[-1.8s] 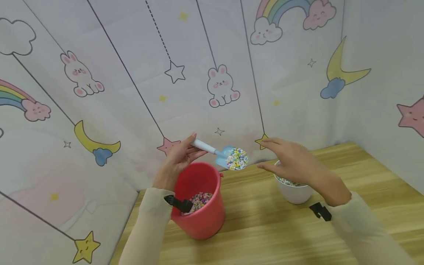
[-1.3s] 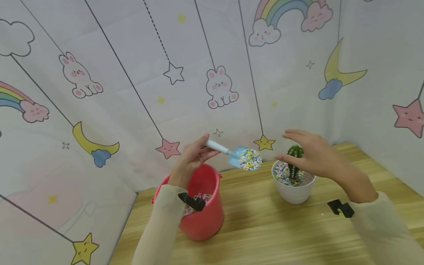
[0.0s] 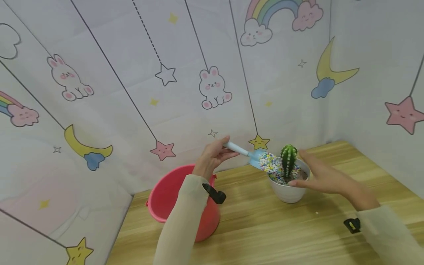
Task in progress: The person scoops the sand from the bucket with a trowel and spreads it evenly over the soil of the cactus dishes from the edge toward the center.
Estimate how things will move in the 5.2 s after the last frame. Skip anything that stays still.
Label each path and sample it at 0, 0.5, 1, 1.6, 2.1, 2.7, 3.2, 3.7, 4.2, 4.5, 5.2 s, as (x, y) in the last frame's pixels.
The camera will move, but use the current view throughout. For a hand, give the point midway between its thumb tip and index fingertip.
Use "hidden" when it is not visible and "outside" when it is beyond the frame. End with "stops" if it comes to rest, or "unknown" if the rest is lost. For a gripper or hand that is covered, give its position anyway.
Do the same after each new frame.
white pot with cactus: (289, 180) (288, 181) (285, 183) (285, 184) (283, 184) (282, 184) stops
right hand: (289, 165) (286, 167) (283, 174) (285, 174) (285, 174) (285, 175) (284, 176) stops

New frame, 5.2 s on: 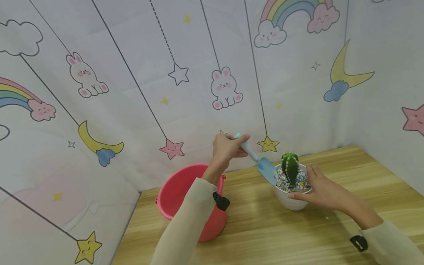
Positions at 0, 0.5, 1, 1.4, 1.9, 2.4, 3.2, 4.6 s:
light blue plastic trowel: (258, 160) (257, 160) (250, 161) (232, 157) (199, 161) (181, 170) (189, 183) (195, 190)
left hand: (242, 139) (240, 139) (233, 134) (213, 127) (179, 131) (166, 144) (182, 168) (192, 172)
right hand: (291, 179) (291, 179) (297, 162) (292, 145) (263, 141) (220, 159) (201, 181) (201, 184)

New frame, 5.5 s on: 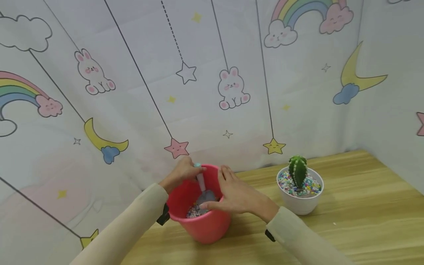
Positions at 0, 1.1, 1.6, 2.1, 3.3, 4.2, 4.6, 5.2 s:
light blue plastic trowel: (203, 191) (209, 190) (206, 189) (202, 186) (182, 180) (185, 179) (193, 176) (212, 169)
left hand: (200, 172) (202, 166) (196, 165) (184, 164) (155, 165) (156, 163) (164, 160) (182, 155)
right hand: (206, 186) (206, 185) (206, 185) (207, 187) (208, 186) (208, 185) (218, 181) (253, 164)

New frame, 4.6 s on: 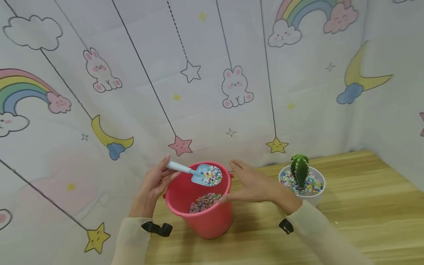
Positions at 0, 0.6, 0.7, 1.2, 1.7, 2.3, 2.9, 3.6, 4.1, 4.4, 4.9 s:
light blue plastic trowel: (196, 173) (215, 167) (219, 166) (235, 159) (253, 159) (257, 159) (262, 160) (262, 163) stops
left hand: (168, 157) (185, 152) (189, 150) (206, 144) (223, 143) (230, 143) (236, 143) (238, 145) stops
right hand: (221, 178) (255, 162) (261, 160) (294, 153) (307, 158) (301, 173) (300, 178) (299, 178) (301, 180) stops

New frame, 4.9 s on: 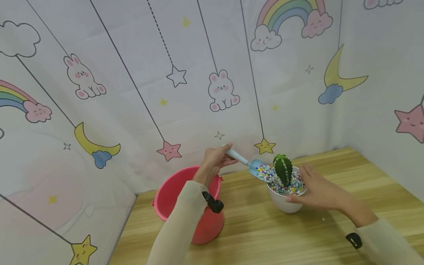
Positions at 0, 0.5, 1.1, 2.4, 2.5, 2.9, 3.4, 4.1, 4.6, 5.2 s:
light blue plastic trowel: (250, 165) (251, 165) (251, 165) (253, 166) (255, 166) (255, 167) (243, 164) (197, 162) (184, 170) (189, 181)
left hand: (227, 147) (229, 147) (229, 147) (236, 145) (237, 146) (239, 144) (224, 138) (175, 137) (168, 146) (178, 163)
right hand: (287, 181) (286, 182) (286, 181) (286, 180) (286, 180) (287, 181) (287, 158) (259, 150) (219, 169) (202, 184)

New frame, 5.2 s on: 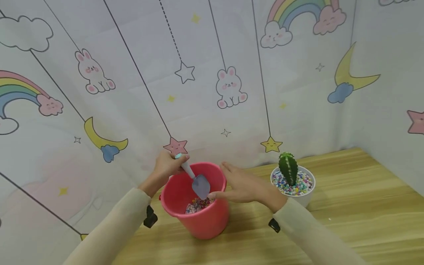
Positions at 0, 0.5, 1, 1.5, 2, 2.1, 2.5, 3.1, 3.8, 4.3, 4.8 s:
light blue plastic trowel: (195, 178) (189, 185) (191, 184) (199, 185) (206, 186) (206, 186) (209, 186) (209, 186) (203, 187) (200, 187) (196, 184)
left hand: (185, 160) (182, 171) (186, 169) (196, 168) (202, 169) (203, 169) (204, 168) (201, 166) (191, 165) (181, 166) (175, 166)

